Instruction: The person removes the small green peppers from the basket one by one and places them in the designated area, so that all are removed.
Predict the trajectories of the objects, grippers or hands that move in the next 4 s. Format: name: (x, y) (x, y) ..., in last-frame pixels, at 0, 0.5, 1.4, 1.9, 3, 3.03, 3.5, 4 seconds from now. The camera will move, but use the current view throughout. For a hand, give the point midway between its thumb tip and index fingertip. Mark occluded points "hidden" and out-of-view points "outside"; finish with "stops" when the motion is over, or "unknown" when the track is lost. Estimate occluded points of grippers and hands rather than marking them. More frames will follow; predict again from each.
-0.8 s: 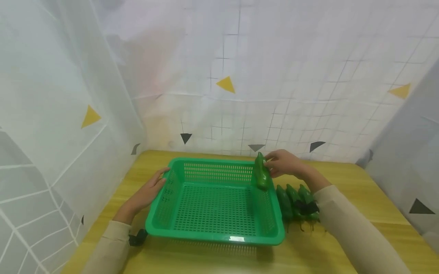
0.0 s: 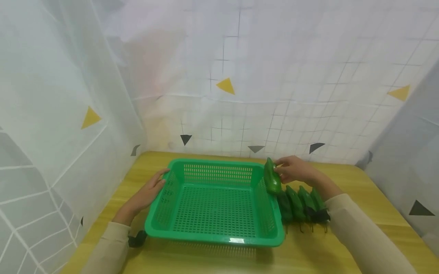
small green pepper: (272, 177) (281, 179) (304, 187) (314, 194) (337, 202) (338, 203) (335, 209) (335, 209)
right hand: (278, 168) (287, 169) (309, 178) (320, 184) (343, 192) (344, 193) (341, 198) (339, 197)

